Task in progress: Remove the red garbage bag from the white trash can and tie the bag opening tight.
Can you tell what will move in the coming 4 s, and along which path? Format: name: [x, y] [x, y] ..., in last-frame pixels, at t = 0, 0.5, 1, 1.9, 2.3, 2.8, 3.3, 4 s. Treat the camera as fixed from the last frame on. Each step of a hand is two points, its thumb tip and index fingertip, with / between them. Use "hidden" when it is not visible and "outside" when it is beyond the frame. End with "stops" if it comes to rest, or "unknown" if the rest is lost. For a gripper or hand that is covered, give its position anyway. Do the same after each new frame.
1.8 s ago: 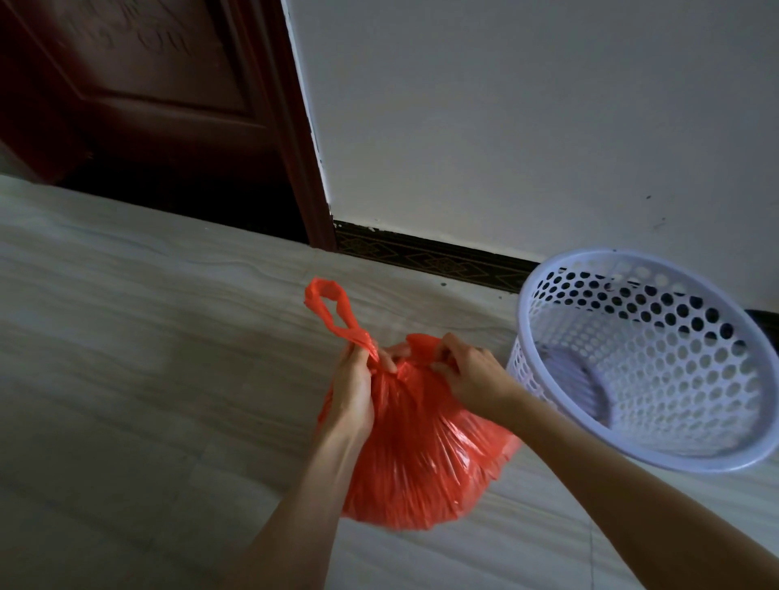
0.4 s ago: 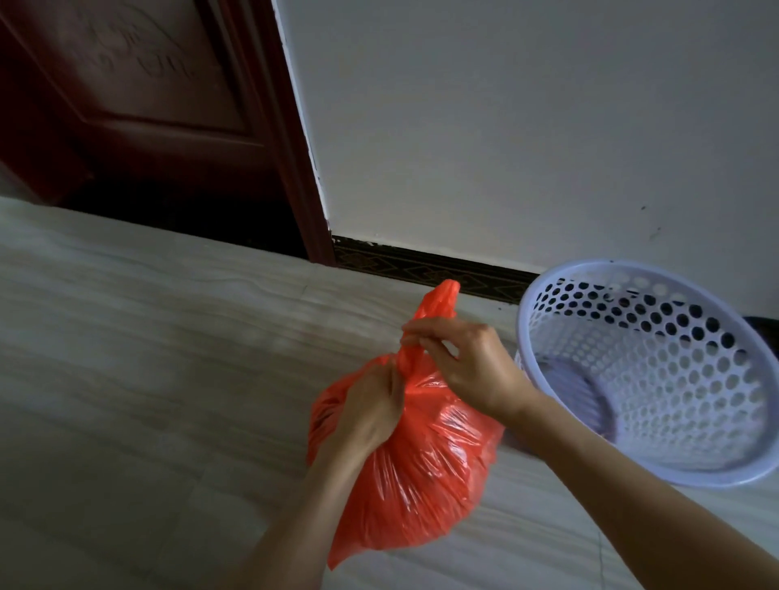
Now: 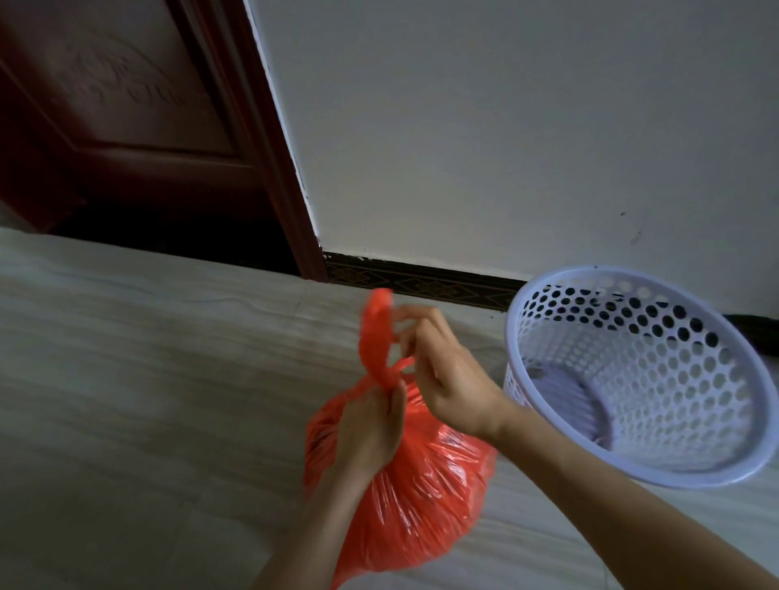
red garbage bag: [404, 472] [408, 464] [396, 466] [376, 434] [380, 444] [393, 448] [393, 447] [390, 439]
left hand: [400, 377]/[398, 393] [378, 365]/[385, 383] [376, 407]/[380, 403] [345, 401]/[360, 374] [389, 406]/[402, 389] [378, 421]/[395, 404] [378, 396]/[375, 380] [322, 395]/[323, 390]
right hand: [427, 356]/[398, 346] [438, 343]/[426, 350] [425, 466]/[398, 460] [411, 435]/[406, 431] [417, 452]/[413, 439] [414, 394]/[397, 372] [384, 391]/[382, 386] [416, 380]/[415, 374]

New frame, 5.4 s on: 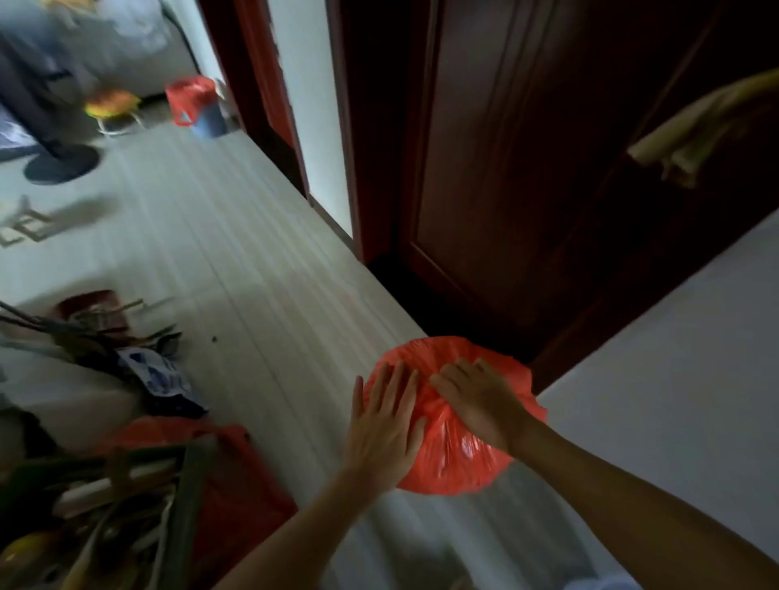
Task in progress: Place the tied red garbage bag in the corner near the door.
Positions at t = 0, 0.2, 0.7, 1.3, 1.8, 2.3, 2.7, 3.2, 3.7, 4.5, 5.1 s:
red garbage bag: [450, 416] [407, 315] [244, 160] [95, 57] outside outside outside outside outside outside outside
left hand: [420, 418]/[408, 377] [375, 295]/[363, 273] [208, 124]/[193, 112] [63, 40]/[49, 30] outside outside outside outside outside outside outside
right hand: [448, 390]/[438, 377] [397, 276]/[385, 266] [214, 114]/[213, 116] [75, 28]/[62, 26] outside outside outside outside outside outside outside

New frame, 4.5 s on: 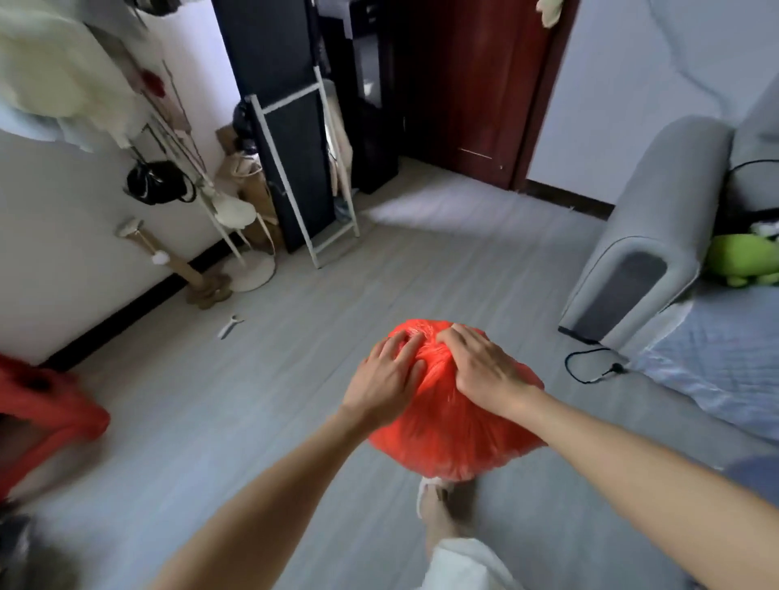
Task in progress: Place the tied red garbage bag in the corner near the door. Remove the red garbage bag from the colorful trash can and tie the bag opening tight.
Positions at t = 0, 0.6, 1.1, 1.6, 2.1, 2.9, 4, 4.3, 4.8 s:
red garbage bag: [450, 401] [529, 156] [574, 114] [565, 178] [563, 194] [557, 79] hidden hidden hidden
left hand: [427, 358]/[419, 331] [521, 138]/[518, 135] [567, 110]/[563, 114] [561, 175]/[561, 172] [562, 185]/[562, 182] [488, 92]/[479, 91] [453, 503]/[446, 559] outside unknown
right hand: [463, 358]/[441, 346] [543, 137]/[530, 131] [585, 109]/[576, 106] [571, 180]/[567, 176] [574, 190]/[572, 188] [498, 87]/[488, 90] [369, 442]/[368, 476] outside unknown

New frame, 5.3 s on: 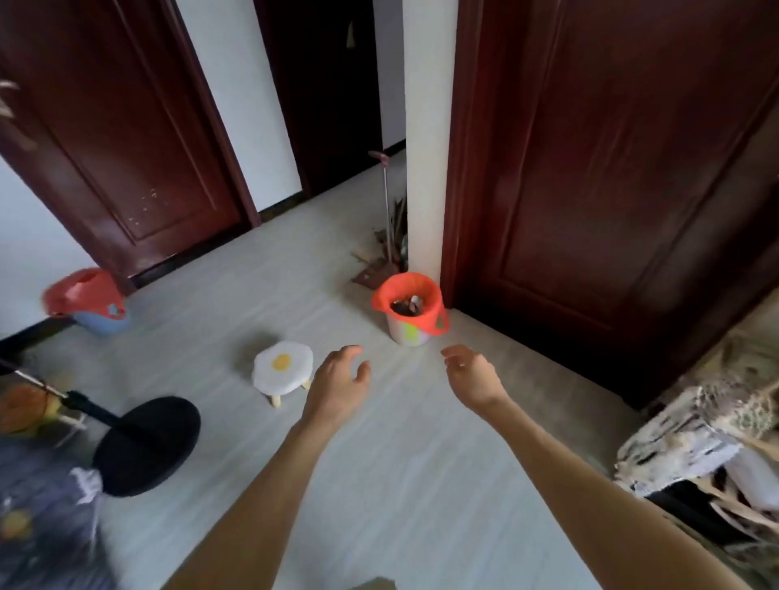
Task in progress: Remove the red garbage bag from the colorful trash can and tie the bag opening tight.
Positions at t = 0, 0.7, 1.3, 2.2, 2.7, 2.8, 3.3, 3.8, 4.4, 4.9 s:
red garbage bag: [410, 302] [410, 302] [410, 302] [402, 308] [393, 311] [390, 308] [387, 306] [381, 311] [382, 309] [383, 281]
left hand: [364, 364]/[358, 352] [350, 213]/[351, 213] [382, 237]/[384, 238] [394, 283]/[400, 279] [397, 285]/[402, 286] [397, 287]/[400, 287] [386, 285]/[391, 283] [370, 294]/[378, 298] [377, 289]/[383, 293] [391, 254]/[399, 248]
right hand: [456, 362]/[444, 351] [410, 243]/[412, 243] [416, 267]/[421, 270] [418, 322]/[422, 326] [408, 317]/[410, 314] [405, 309]/[408, 308] [402, 309]/[402, 312] [380, 323]/[399, 308] [396, 314]/[401, 312] [405, 279]/[412, 272]

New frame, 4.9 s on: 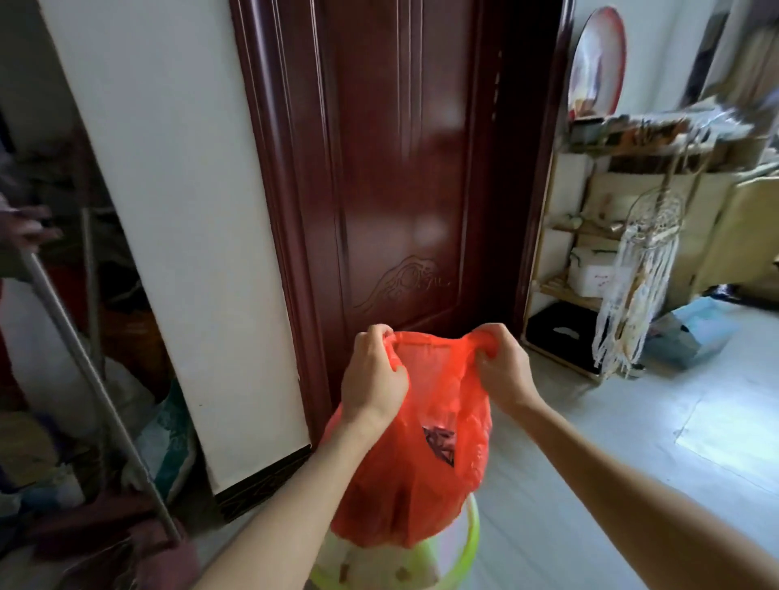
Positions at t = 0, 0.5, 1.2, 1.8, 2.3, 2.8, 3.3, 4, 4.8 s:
red garbage bag: [414, 440] [600, 398] outside outside outside outside outside outside outside
left hand: [386, 357]/[387, 328] [552, 315]/[583, 285] [633, 473]/[640, 472] [676, 481]/[657, 460] [714, 511]/[682, 445] [685, 533]/[610, 433] [655, 494]/[656, 508] [622, 498]/[629, 512] [615, 510]/[602, 510]
right hand: [484, 355]/[472, 333] [683, 336]/[657, 313] outside outside outside [758, 581]/outside [725, 541]/[717, 533] [734, 559]/[733, 554] outside/[710, 556]

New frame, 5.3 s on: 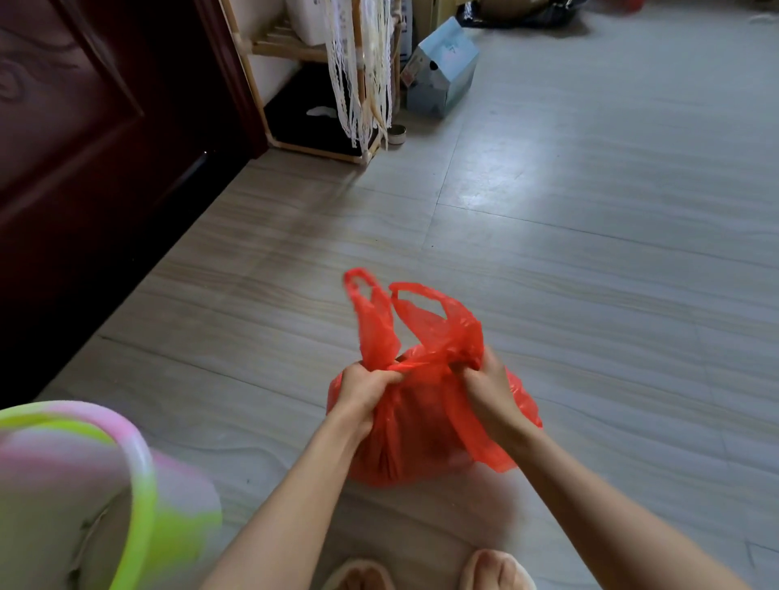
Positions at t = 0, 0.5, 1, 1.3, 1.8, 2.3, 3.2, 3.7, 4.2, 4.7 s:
red garbage bag: [426, 414] [434, 428] [425, 433] [427, 433] [432, 435] [433, 437] [425, 435] [422, 443] stops
left hand: [404, 379]/[404, 367] [422, 375]/[401, 356] [391, 353]/[398, 363] [415, 354]/[423, 364] [409, 351]/[422, 358] [396, 368]/[393, 373] [408, 398]/[406, 375] [382, 383]/[395, 371] [405, 403]/[408, 377] [398, 391]/[397, 375]
right hand: [456, 369]/[442, 345] [451, 373]/[438, 361] [440, 393]/[423, 376] [455, 378]/[449, 370] [460, 371]/[449, 358] [445, 374]/[435, 350] [440, 380]/[413, 353] [417, 403]/[407, 364] [436, 394]/[428, 362] [426, 403]/[420, 376]

